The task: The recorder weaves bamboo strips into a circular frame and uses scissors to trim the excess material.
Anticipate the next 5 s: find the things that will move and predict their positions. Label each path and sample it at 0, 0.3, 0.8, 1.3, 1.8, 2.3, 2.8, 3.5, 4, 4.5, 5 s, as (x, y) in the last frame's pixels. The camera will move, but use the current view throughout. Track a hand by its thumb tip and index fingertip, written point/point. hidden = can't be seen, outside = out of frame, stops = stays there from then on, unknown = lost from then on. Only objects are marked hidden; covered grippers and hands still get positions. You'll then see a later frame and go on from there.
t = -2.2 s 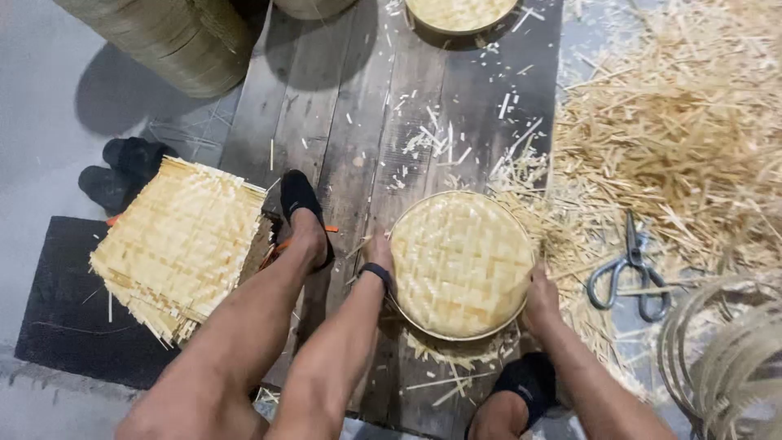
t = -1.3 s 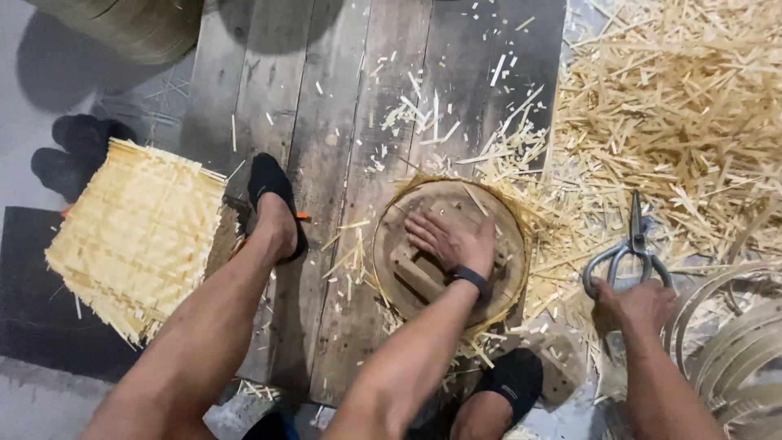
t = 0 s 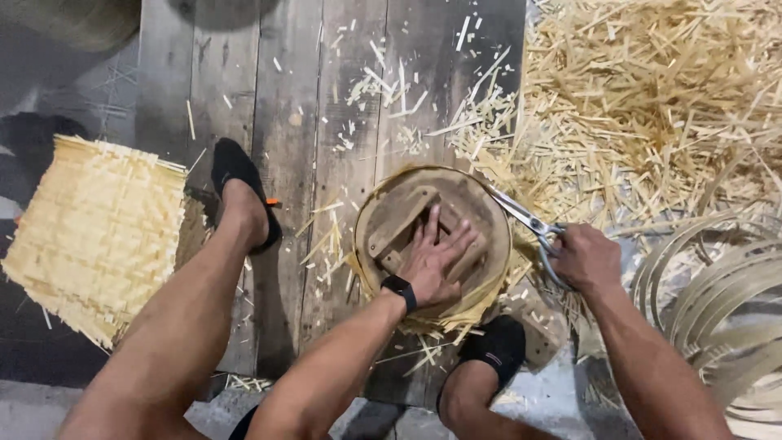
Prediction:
large metal scissors: (538, 227) (529, 217) (528, 207) (531, 198) (517, 196) (518, 197) (525, 206) (508, 193) (529, 201) (545, 201) (607, 186)
left hand: (457, 282)/(473, 221) (441, 296)/(472, 242) (468, 264)/(434, 209) (452, 290)/(448, 227) (415, 284)/(444, 248) (471, 265)/(444, 195) (449, 286)/(462, 213) (475, 255)/(428, 216) (461, 293)/(443, 231) (428, 308)/(449, 251) (442, 239)/(431, 233)
right hand: (537, 246)/(559, 237) (538, 235)/(555, 228) (521, 229)/(548, 225) (523, 219)/(550, 211) (514, 215)/(536, 211) (513, 219)/(536, 211) (518, 230)/(541, 227) (504, 221)/(534, 204) (528, 224)/(539, 225) (525, 227)/(549, 216) (562, 221)/(593, 228)

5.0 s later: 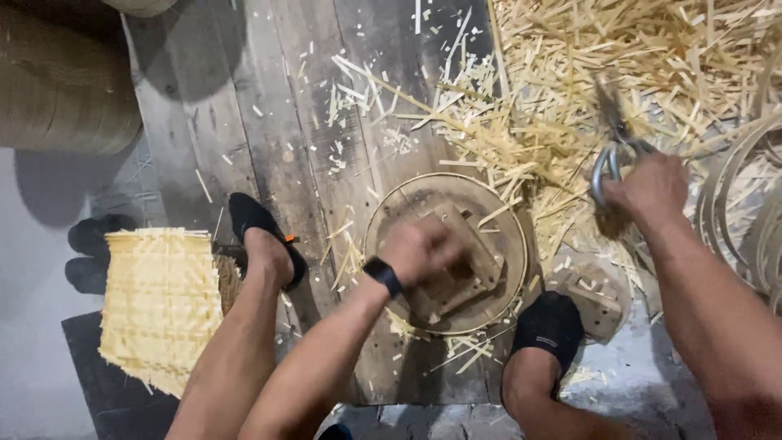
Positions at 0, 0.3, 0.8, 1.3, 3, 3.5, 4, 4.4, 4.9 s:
large metal scissors: (618, 144) (661, 160) stops
round wooden mold: (446, 253) (456, 265) (454, 257) (465, 239) hidden hidden (500, 206) (488, 217) (488, 217)
round woven bamboo tray: (446, 254) (458, 266) (456, 262) (458, 248) outside outside stops
square woven bamboo mat: (161, 306) (161, 306) (161, 306) (161, 306) (161, 306) (181, 323) (50, 361) (233, 271) (185, 198)
left hand: (457, 245)/(447, 241) (462, 180)/(451, 183) (412, 170)/(406, 181) (389, 251)/(386, 254) (367, 118)/(352, 107) (261, 312)/(219, 308) (131, 309)/(140, 295) (283, 275)/(249, 249) (168, 237)/(173, 240)
right hand: (597, 186)/(639, 183) (518, 254)/(529, 249) (523, 265)/(536, 264) (544, 250)/(557, 241) unknown

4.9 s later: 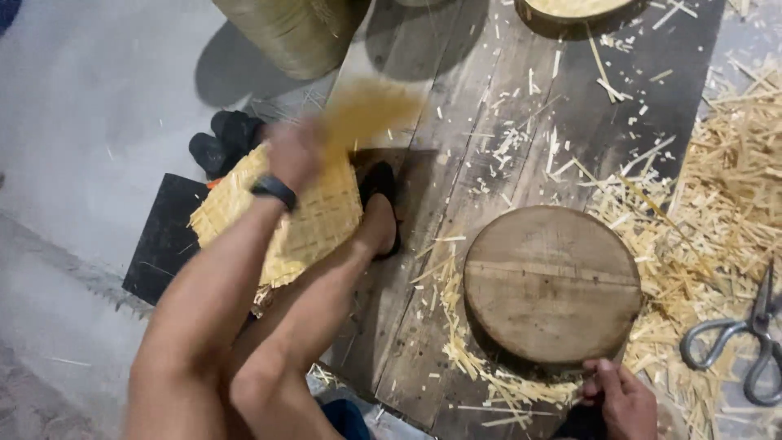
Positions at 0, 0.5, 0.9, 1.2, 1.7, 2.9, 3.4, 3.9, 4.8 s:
square woven bamboo mat: (360, 112) (558, 285) (544, 275) (546, 272) (562, 263) (528, 257) (533, 267) (542, 281) (542, 281)
thin bamboo hoop: hidden hidden hidden hidden hidden outside outside (585, 312) (576, 325)
left hand: (311, 133)/(310, 137) (506, 368)/(537, 352) (457, 243)/(439, 242) (459, 251)/(447, 252) (478, 267)/(474, 266) (506, 320)/(524, 262) (534, 324)/(531, 256) (483, 222)/(502, 234) (499, 199)/(508, 226)
right hand: (602, 365)/(587, 370) (640, 324)/(630, 314) (610, 299)/(648, 298) (523, 313)/(545, 281) (523, 311)/(543, 276) outside outside outside/(710, 325) (757, 301)/(714, 285)

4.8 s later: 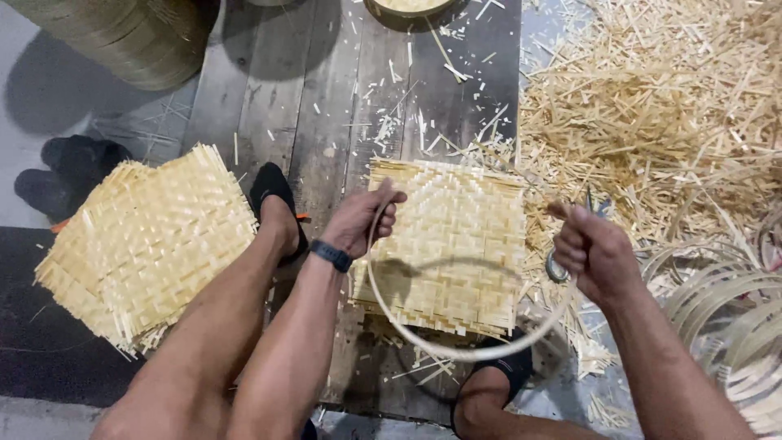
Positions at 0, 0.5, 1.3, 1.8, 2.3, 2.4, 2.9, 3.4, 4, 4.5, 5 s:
square woven bamboo mat: (442, 247) (442, 247) (442, 247) (442, 247) (442, 247) (442, 247) (448, 220) (429, 240) (426, 248) (420, 226) (422, 244)
thin bamboo hoop: (470, 269) (452, 204) (437, 248) (440, 242) (439, 244) (439, 248) (447, 228) (428, 247) (426, 251) (420, 228) (421, 245)
left hand: (385, 178)/(399, 201) (334, 178)/(350, 195) (364, 241)/(359, 231) (368, 242)/(361, 233) (365, 241)/(361, 230) (363, 245)/(358, 242) (446, 157)/(445, 158) (432, 170)/(427, 178) (392, 178)/(387, 198) (317, 206)/(322, 218) (347, 213)/(367, 220)
right hand: (574, 211)/(550, 210) (563, 193)/(554, 167) (511, 248)/(516, 243) (511, 243)/(515, 241) (511, 247)/(514, 245) (511, 244)/(513, 246) (399, 293)/(412, 249) (451, 170)/(448, 178) (476, 184)/(473, 201) (588, 198)/(602, 221) (489, 231)/(476, 229)

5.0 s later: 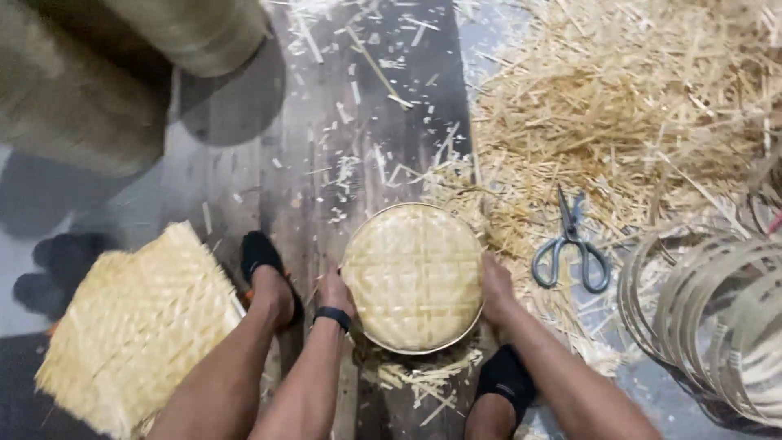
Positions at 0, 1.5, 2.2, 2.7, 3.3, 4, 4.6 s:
large metal scissors: (569, 237) (499, 269) (497, 256) (480, 241) (502, 248) (490, 246) (495, 258)
left hand: (331, 260)/(354, 262) (459, 276)/(434, 234) (453, 306)/(451, 256) (441, 325)/(456, 277) (452, 306)/(427, 266) (424, 330)/(435, 293) (446, 298)/(411, 244)
right hand: (473, 255)/(464, 253) (500, 292)/(513, 279) (505, 272)/(524, 265) (485, 257)/(511, 249) (506, 266)/(528, 260) (502, 260)/(521, 265) (499, 274)/(514, 265)

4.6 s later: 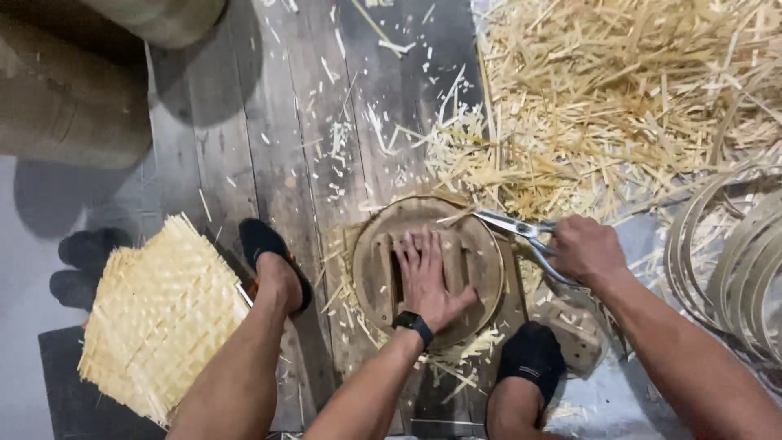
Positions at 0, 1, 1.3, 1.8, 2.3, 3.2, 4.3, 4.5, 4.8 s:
large metal scissors: (525, 230) (515, 226) (524, 222) (526, 222) (499, 219) (601, 211) stops
round wooden mold: (428, 270) (425, 273) (431, 263) (434, 265) (436, 274) (446, 277) (451, 274) (448, 260) (449, 262)
square woven bamboo mat: (428, 271) (425, 273) (431, 264) (434, 266) (436, 275) (445, 278) (452, 275) (448, 262) (449, 263)
thin bamboo hoop: (428, 270) (425, 273) (431, 263) (434, 265) (436, 274) (445, 278) (451, 274) (448, 260) (449, 262)
left hand: (470, 278)/(426, 222) (476, 262)/(415, 249) (475, 288)/(432, 243) (467, 314)/(445, 251) (452, 328)/(454, 267) (465, 185)/(458, 183) (378, 254)/(373, 254) (387, 305)/(384, 304) (408, 319)/(396, 319)
right hand: (531, 246)/(549, 233) (521, 245)/(547, 219) (530, 248)/(550, 235) (534, 234)/(558, 227) (512, 234)/(532, 208) (531, 254)/(542, 254) (522, 287)/(527, 278) (512, 300)/(520, 295) (513, 299)/(525, 297)

